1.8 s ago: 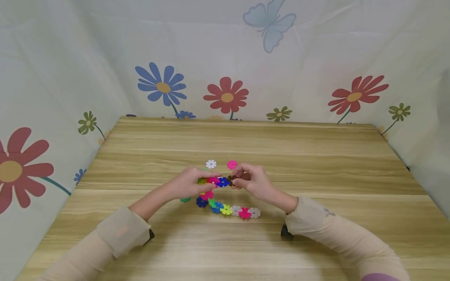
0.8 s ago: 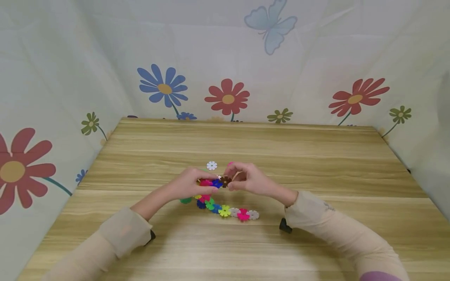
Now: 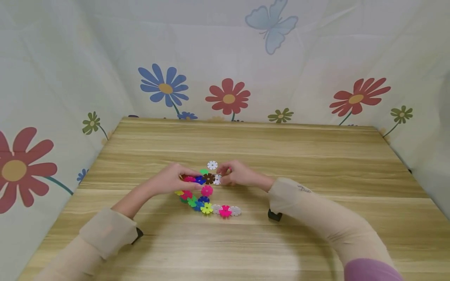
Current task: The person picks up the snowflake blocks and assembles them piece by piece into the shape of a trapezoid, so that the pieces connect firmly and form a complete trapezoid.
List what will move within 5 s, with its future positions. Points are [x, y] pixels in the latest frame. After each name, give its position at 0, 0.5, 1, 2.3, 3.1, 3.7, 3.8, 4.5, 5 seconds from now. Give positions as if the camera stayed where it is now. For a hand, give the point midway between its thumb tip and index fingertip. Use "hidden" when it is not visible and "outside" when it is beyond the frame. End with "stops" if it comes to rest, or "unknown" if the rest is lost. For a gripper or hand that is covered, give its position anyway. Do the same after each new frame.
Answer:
multicolored snowflake block chain: [192, 196] [189, 194] [189, 193] [206, 188] [211, 191] [213, 194] [213, 194] [216, 188] [214, 188]
brown snowflake block: [209, 179] [206, 177] [206, 176] [221, 176] [226, 182] [227, 184] [227, 184] [226, 179] [222, 179]
white snowflake block: [217, 180] [217, 180] [223, 179] [234, 173] [236, 180] [237, 182] [237, 182] [236, 179] [232, 178]
left hand: [199, 181] [196, 179] [196, 178] [210, 178] [216, 184] [218, 186] [218, 186] [224, 182] [220, 181]
right hand: [214, 177] [212, 178] [218, 179] [230, 170] [233, 177] [233, 178] [233, 178] [232, 174] [236, 167]

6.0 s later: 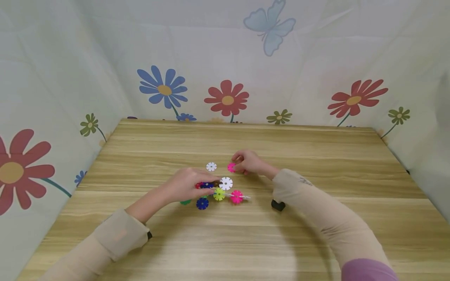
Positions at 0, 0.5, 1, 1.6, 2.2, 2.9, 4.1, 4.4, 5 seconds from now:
multicolored snowflake block chain: [209, 190] [209, 190] [209, 190] [210, 189] [210, 188] [211, 190] [203, 184] [192, 179] [174, 176]
brown snowflake block: [217, 183] [218, 184] [218, 183] [218, 181] [219, 180] [220, 182] [210, 166] [197, 159] [176, 156]
white snowflake block: [226, 183] [227, 184] [228, 182] [228, 180] [228, 179] [228, 181] [219, 165] [206, 158] [185, 155]
pink snowflake block: [232, 168] [233, 168] [238, 168] [241, 172] [239, 176] [238, 180] [227, 164] [215, 156] [194, 152]
left hand: [215, 185] [215, 185] [216, 185] [217, 182] [216, 180] [217, 183] [218, 167] [206, 159] [186, 156]
right hand: [227, 165] [229, 167] [234, 168] [237, 171] [237, 177] [236, 181] [229, 169] [225, 176] [209, 197]

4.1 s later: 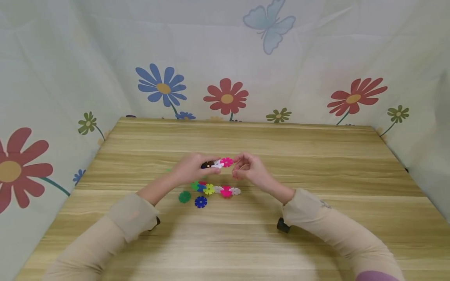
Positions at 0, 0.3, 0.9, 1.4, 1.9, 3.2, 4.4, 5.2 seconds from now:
multicolored snowflake block chain: [202, 183] [191, 177] [173, 174] [177, 175] [181, 177] [195, 181] [200, 182] [202, 180]
brown snowflake block: [209, 165] [196, 158] [176, 155] [179, 159] [184, 161] [199, 170] [202, 175] [202, 173]
white snowflake block: [218, 164] [205, 157] [185, 153] [188, 158] [193, 161] [209, 170] stops
pink snowflake block: [226, 162] [214, 154] [193, 151] [196, 156] [202, 159] [218, 170] [221, 174] [221, 170]
dark blue snowflake block: [200, 201] [200, 201] [200, 201] [201, 202] [207, 203] [231, 173] [231, 171] [230, 168]
left hand: [217, 165] [205, 158] [185, 154] [188, 159] [194, 161] [208, 172] [212, 175] [212, 172]
right hand: [228, 167] [225, 174] [208, 195] [197, 200] [202, 202] [229, 170] [229, 168] [227, 165]

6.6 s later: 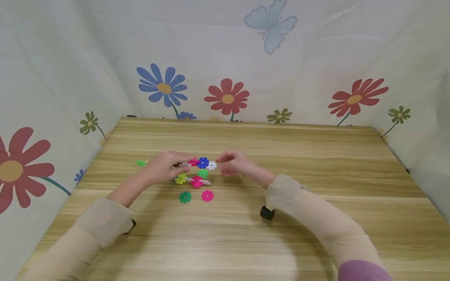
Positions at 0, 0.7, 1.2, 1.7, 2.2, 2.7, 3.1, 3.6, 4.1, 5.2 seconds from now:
multicolored snowflake block chain: [177, 173] [168, 171] [169, 171] [173, 172] [184, 173] [193, 174] [196, 175] stops
white snowflake block: [184, 165] [174, 161] [174, 162] [179, 163] [190, 164] [200, 166] [203, 167] [203, 167] hidden hidden
pink snowflake block: [193, 162] [183, 161] [184, 161] [188, 162] [199, 163] [209, 164] [212, 165] [213, 166] [215, 168] [209, 164]
dark blue snowflake block: [202, 163] [193, 161] [193, 162] [197, 163] [209, 164] [218, 166] [222, 167] [222, 167] [224, 169] [217, 164]
light green snowflake block: [203, 174] [202, 174] [205, 177] [215, 180] [225, 181] [234, 172] [235, 168] [234, 167] [233, 169] [225, 163]
left hand: [191, 163] [181, 161] [182, 161] [186, 163] [197, 165] [206, 166] [210, 166] [210, 166] [211, 167] [216, 164]
right hand: [214, 163] [198, 171] [201, 177] [210, 180] [221, 181] [230, 170] [231, 165] [230, 166] [230, 168] [222, 162]

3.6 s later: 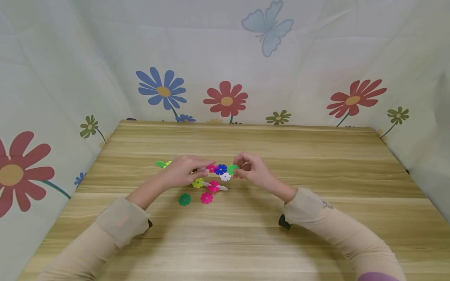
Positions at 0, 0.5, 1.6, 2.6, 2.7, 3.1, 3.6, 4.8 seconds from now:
multicolored snowflake block chain: [195, 178] [198, 180] [197, 177] [186, 179] [185, 179] [182, 180] [182, 180] [188, 185]
pink snowflake block: [212, 168] [214, 170] [208, 166] [193, 158] [190, 158] [186, 157] [185, 157] [191, 156]
dark blue snowflake block: [221, 169] [223, 171] [216, 166] [202, 155] [199, 155] [195, 154] [194, 154] [198, 152]
light green snowflake block: [233, 169] [232, 171] [223, 165] [209, 153] [207, 152] [203, 151] [201, 150] [204, 146]
white snowflake block: [225, 176] [225, 176] [225, 176] [225, 176] [225, 176] [225, 176] [224, 176] [233, 163]
left hand: [209, 168] [210, 169] [215, 166] [203, 155] [201, 155] [197, 155] [196, 154] [200, 151]
right hand: [229, 168] [229, 170] [221, 164] [221, 156] [222, 158] [221, 170] [219, 175] [229, 162]

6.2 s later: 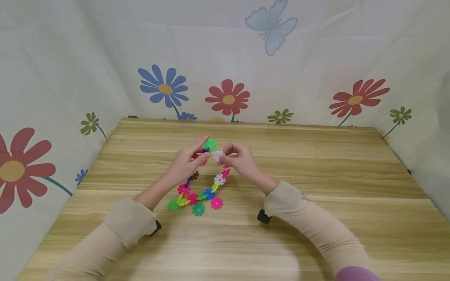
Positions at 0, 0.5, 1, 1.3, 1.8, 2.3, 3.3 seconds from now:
multicolored snowflake block chain: [198, 187] [209, 192] [216, 196] stops
brown snowflake block: [194, 176] [204, 179] [209, 182] stops
pink snowflake block: [202, 160] [211, 163] [214, 165] [215, 166] [215, 168] [216, 167] [211, 166]

